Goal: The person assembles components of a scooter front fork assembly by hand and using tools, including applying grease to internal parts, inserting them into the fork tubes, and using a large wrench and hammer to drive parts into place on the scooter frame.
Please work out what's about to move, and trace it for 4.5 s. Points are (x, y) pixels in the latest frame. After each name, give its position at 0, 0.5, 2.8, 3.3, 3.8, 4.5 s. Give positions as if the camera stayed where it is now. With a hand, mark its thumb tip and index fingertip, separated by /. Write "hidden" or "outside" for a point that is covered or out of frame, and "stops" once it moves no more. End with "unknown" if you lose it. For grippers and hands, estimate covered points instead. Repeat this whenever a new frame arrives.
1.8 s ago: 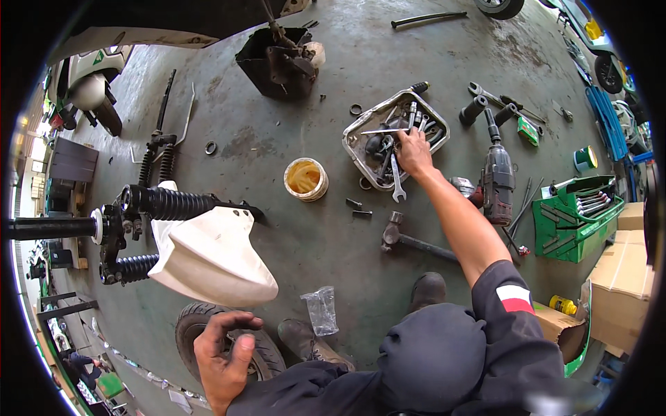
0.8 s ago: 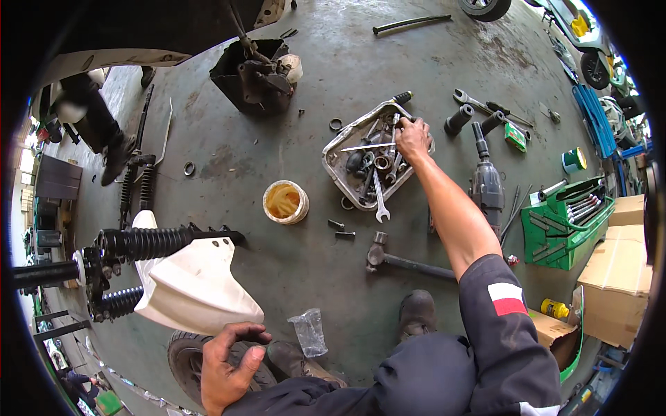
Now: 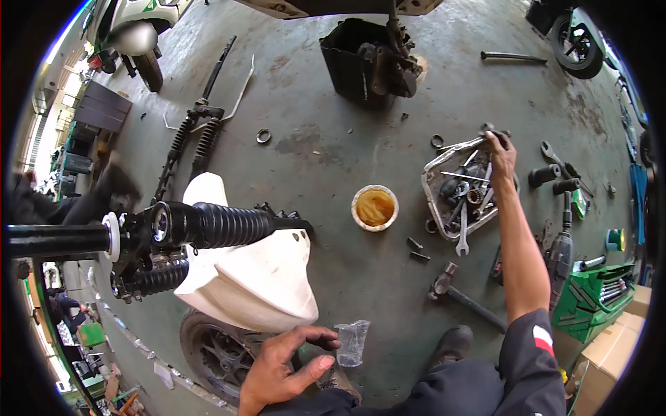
large silver open-end wrench: hidden hidden (611, 292) (637, 294) hidden hidden
small metal bearing ring: (488, 129) (366, 306) hidden hidden hidden hidden
left hand: (333, 359)/(333, 334) (347, 338)/(328, 270) unknown
right hand: (488, 135)/(489, 134) (391, 313)/(368, 308) (601, 284)/(612, 282) unknown

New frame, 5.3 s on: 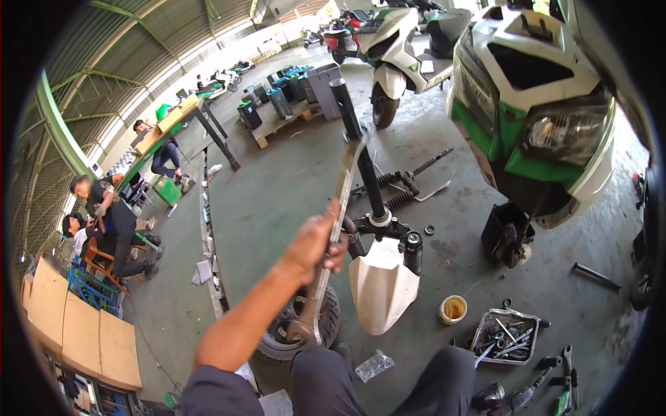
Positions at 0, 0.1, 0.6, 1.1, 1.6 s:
large silver open-end wrench: (331, 239) (342, 258) (377, 271) (364, 290) (378, 286)
black-handled hammer: (455, 382) (456, 380) (460, 371) (460, 282) (428, 260)
left hand: (335, 200)/(351, 230) (348, 220)/(360, 249) (370, 273)/(375, 292) (364, 293)/(368, 315) (376, 294)/(378, 313)
right hand: (448, 394)/(461, 387) (448, 391)/(461, 384) (450, 386)/(458, 376) (470, 316)/(470, 320) (431, 256)/(437, 266)

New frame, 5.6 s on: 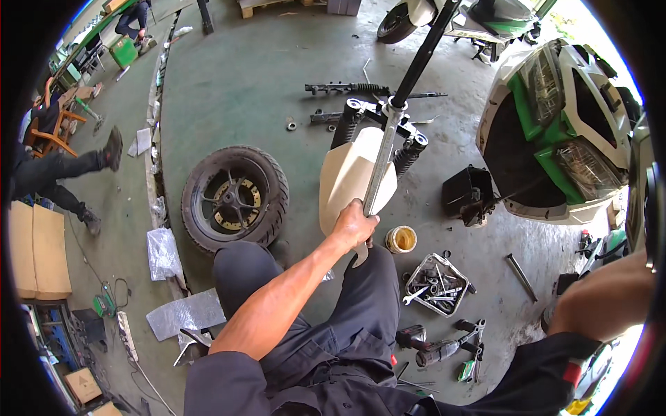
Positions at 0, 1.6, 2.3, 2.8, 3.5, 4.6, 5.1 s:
scooter front fork with white fender: (375, 140) (392, 137) (387, 138) (388, 157) (395, 162) (384, 117) (380, 115)
large silver open-end wrench: (376, 182) (395, 181) (377, 173) (353, 192) (351, 188) (337, 147) (325, 142)
black-handled hammer: hidden hidden (446, 248) (412, 267) (414, 291) hidden (391, 282)
left hand: (377, 216)/(366, 218) (379, 218)/(368, 215) (380, 204)/(375, 210) (345, 224)/(340, 240) (334, 206)/(325, 226) (334, 150)/(327, 172) (318, 146)/(312, 169)

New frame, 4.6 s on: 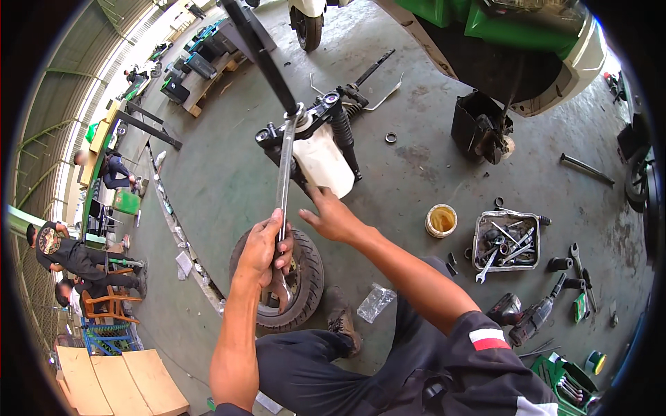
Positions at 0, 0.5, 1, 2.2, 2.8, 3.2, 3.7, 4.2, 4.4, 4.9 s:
scooter front fork with white fender: (312, 135) (305, 138) (311, 132) hidden (290, 128) (285, 130) (280, 131) (293, 122) (293, 123) (288, 128)
large silver open-end wrench: (282, 203) (275, 203) (258, 181) hidden hidden (276, 176) (267, 177) (250, 150) (251, 150) (269, 174)
black-handled hammer: hidden (454, 267) (439, 326) (469, 288) (471, 292) (472, 295) (472, 325) (469, 336) (468, 339) (472, 344)
left hand: (279, 208)/(290, 230) (270, 211)/(280, 233) (251, 190)/(261, 205) (346, 164)/(354, 168) (263, 179)/(274, 179) (279, 183)/(291, 201) (266, 171)/(280, 184) (253, 144)/(259, 154) (254, 143)/(260, 153) (272, 178)/(280, 192)
right hand: (304, 210)/(313, 181) (447, 271)/(453, 263) (444, 337)/(452, 328) (476, 297)/(484, 292) (461, 298)/(472, 296) (474, 306)/(481, 298) (462, 329)/(471, 318) (460, 333)/(468, 325) (460, 333)/(469, 325) (459, 329)/(464, 321)

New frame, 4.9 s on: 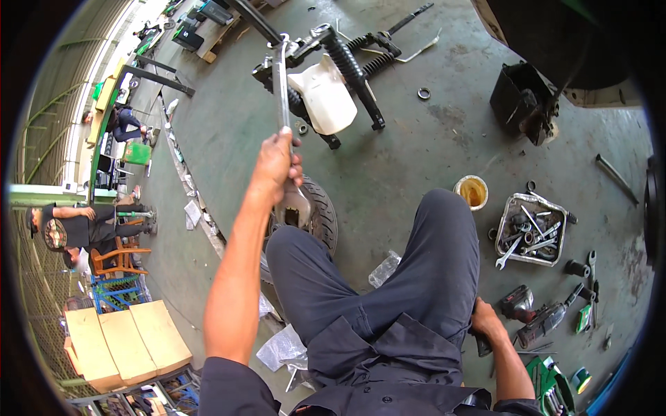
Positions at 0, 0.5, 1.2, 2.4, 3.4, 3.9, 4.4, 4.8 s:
scooter front fork with white fender: (310, 71) (300, 81) (306, 93) (307, 88) (289, 91) (281, 87) (293, 88) (312, 102)
large silver open-end wrench: (284, 123) (310, 142) (334, 151) (348, 135) (314, 152) (291, 154) (319, 154) (342, 157)
black-handled hammer: (478, 331) (504, 289) outside (329, 70) (493, 145) (477, 321) (491, 216) (338, 172)
left hand: (287, 127)/(296, 143) (314, 153)/(329, 163) (341, 176)/(354, 189) (355, 161)/(363, 172) (324, 172)/(340, 178) (294, 170)/(314, 177) (339, 174)/(343, 185) (359, 181)/(364, 191)
right hand: (469, 314)/(476, 307) (495, 299)/(500, 295) (592, 71)/(461, 51) (320, 84)/(341, 97) (492, 173)/(499, 181) (472, 314)/(474, 316) (489, 234)/(496, 229) (374, 187)/(373, 173)

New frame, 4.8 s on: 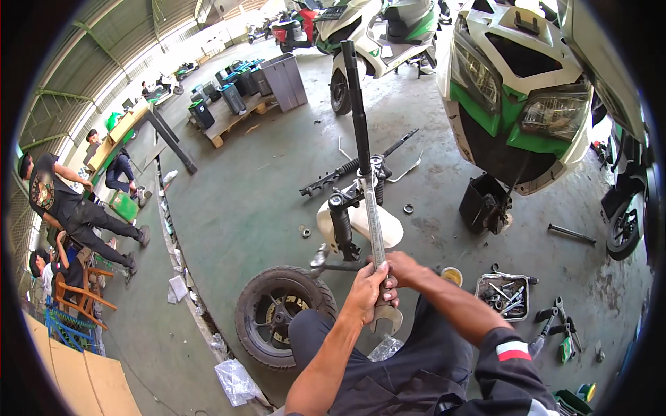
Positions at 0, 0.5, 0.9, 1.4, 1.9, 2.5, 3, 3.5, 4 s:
scooter front fork with white fender: (359, 208) (362, 210) (374, 205) (397, 201) (389, 202) (400, 195) (407, 189) (405, 199) (388, 209)
large silver open-end wrench: (376, 248) (352, 253) (372, 249) (369, 226) (361, 221) (381, 220) (389, 216) (376, 222) hidden
black-handled hammer: (352, 265) (387, 260) (420, 261) (468, 269) hidden (398, 162) (447, 198) (494, 345) (452, 375)
left hand: (387, 264)/(390, 271) (362, 269)/(365, 279) (377, 262)/(380, 272) (363, 237)/(359, 255) (355, 230)/(344, 254) (376, 218)/(370, 244) (382, 230)/(371, 249) (369, 235)/(360, 253) (353, 227)/(347, 246)
right hand: (381, 277)/(379, 267) (413, 278)/(417, 267) (428, 282)/(434, 273) (468, 287)/(462, 290) unknown

